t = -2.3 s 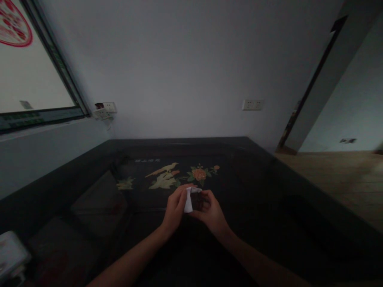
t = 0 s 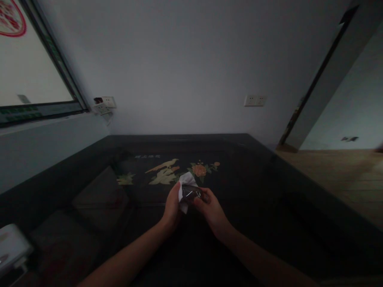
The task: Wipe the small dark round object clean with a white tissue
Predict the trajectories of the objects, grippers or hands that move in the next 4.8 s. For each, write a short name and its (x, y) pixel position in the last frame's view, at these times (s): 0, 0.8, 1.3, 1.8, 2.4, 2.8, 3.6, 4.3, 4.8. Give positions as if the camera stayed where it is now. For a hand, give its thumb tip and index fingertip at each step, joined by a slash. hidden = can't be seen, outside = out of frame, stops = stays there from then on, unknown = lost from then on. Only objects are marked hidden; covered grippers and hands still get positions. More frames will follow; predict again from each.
small dark round glass: (190, 193) (193, 193) (188, 192) (190, 191) (194, 188) (195, 199) (197, 198) (188, 195) (195, 191)
white tissue: (186, 189) (188, 192) (185, 192) (186, 194) (190, 193) (193, 193) (194, 192) (186, 184) (189, 190)
right hand: (194, 198)/(197, 191) (192, 200)/(197, 193) (195, 198)/(198, 181) (199, 189)/(199, 181) (192, 199)/(197, 180) (193, 202)/(190, 188) (192, 203)/(192, 188) (193, 203)/(191, 190) (192, 202)/(196, 185)

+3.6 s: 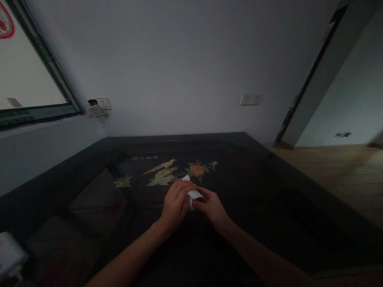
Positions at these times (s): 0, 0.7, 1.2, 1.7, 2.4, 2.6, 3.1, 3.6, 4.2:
small dark round glass: (195, 199) (186, 195) (193, 191) (185, 200) (194, 194) (189, 196) (193, 194) (188, 195) (195, 196)
white tissue: (192, 192) (184, 184) (186, 191) (185, 190) (189, 191) (181, 191) (185, 194) (183, 189) (191, 195)
left hand: (191, 195)/(196, 189) (183, 181)/(190, 181) (185, 189)/(187, 179) (187, 186)/(193, 188) (185, 193)/(191, 181) (180, 183)/(188, 180) (182, 191)/(190, 183) (180, 182)/(190, 182) (186, 193)/(195, 187)
right hand: (189, 204)/(190, 188) (191, 203)/(189, 191) (190, 202)/(194, 185) (189, 206)/(188, 196) (191, 200)/(193, 187) (190, 203)/(192, 188) stops

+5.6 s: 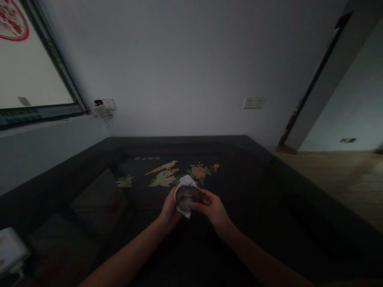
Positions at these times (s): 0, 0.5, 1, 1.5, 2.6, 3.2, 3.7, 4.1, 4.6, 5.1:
small dark round glass: (188, 198) (197, 199) (191, 197) (196, 197) (195, 193) (204, 191) (209, 200) (201, 193) (207, 195) (204, 194)
white tissue: (186, 194) (191, 199) (184, 191) (191, 199) (186, 193) (195, 194) (201, 197) (192, 184) (200, 194) (193, 186)
left hand: (184, 185)/(193, 187) (188, 196)/(196, 191) (180, 186)/(188, 184) (187, 192)/(196, 188) (182, 184)/(189, 179) (193, 204)/(196, 183) (197, 214)/(202, 190) (186, 191)/(194, 186) (193, 210)/(203, 193) (187, 196)/(197, 190)
right hand: (190, 207)/(194, 191) (193, 203)/(194, 193) (192, 204)/(194, 191) (191, 206)/(194, 192) (197, 197)/(194, 188) (212, 182)/(202, 179) (207, 189)/(200, 183) (210, 187)/(201, 182) stops

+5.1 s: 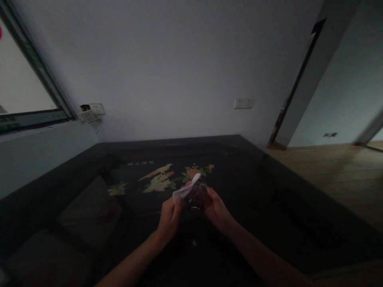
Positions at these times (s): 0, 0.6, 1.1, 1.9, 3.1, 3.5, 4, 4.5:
white tissue: (187, 189) (187, 190) (189, 195) (189, 193) (193, 194) (187, 189) (192, 194) (188, 194)
left hand: (181, 199)/(192, 192) (184, 202)/(191, 190) (184, 209)/(194, 195) (184, 208)/(193, 192) (186, 212)/(196, 194) (184, 199)/(193, 195) (187, 211)/(196, 193) (180, 204)/(192, 195)
right hand: (206, 188)/(197, 185) (198, 192)/(192, 189) (209, 182)/(200, 182) (208, 184)/(198, 186) (204, 189)/(195, 189) (203, 188)/(195, 191) (203, 188)/(195, 188) (207, 185)/(197, 187)

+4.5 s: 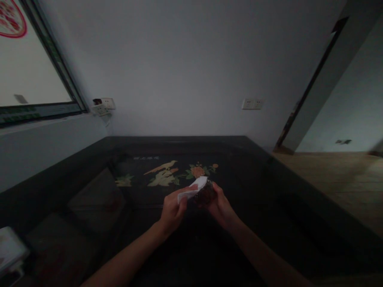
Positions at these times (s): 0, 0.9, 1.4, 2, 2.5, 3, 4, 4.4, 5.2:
small dark round glass: (204, 194) (203, 195) (203, 195) (201, 195) (205, 200) (206, 190) (212, 183) (208, 195) (210, 197)
white tissue: (193, 189) (195, 188) (192, 189) (192, 186) (202, 190) (190, 188) (196, 189) (199, 189) (203, 192)
left hand: (185, 198)/(197, 190) (189, 204)/(199, 188) (184, 198)/(195, 188) (188, 193)/(197, 188) (194, 208)/(204, 191) (186, 193)/(189, 203) unknown
right hand: (212, 182)/(202, 183) (208, 184)/(199, 185) (210, 183)/(200, 184) (208, 184)/(199, 187) (207, 187)/(198, 187) (215, 180)/(202, 185) (220, 176)/(210, 177) (206, 186)/(200, 184) (211, 182)/(203, 183)

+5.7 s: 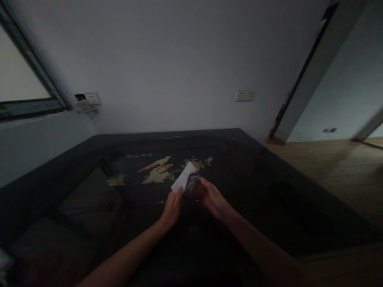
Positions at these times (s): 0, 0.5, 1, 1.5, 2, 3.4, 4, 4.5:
small dark round glass: (196, 187) (211, 172) (224, 169) (227, 172) stops
white tissue: (184, 178) (190, 189) (192, 190) (194, 192) (195, 193) (209, 195) (233, 200) (227, 203)
left hand: (182, 184)/(189, 187) (181, 183)/(187, 182) (184, 184)/(188, 183) (186, 185)/(190, 185) (187, 185)/(191, 187) (192, 190)/(192, 177) (209, 227)/(224, 215) (197, 203)/(203, 206)
right hand: (200, 179)/(192, 182) (216, 169)/(216, 161) (221, 173)/(223, 162) (223, 174)/(225, 163) (220, 177)/(222, 166) (216, 184)/(217, 188) (238, 189)/(237, 183) (218, 189)/(215, 191)

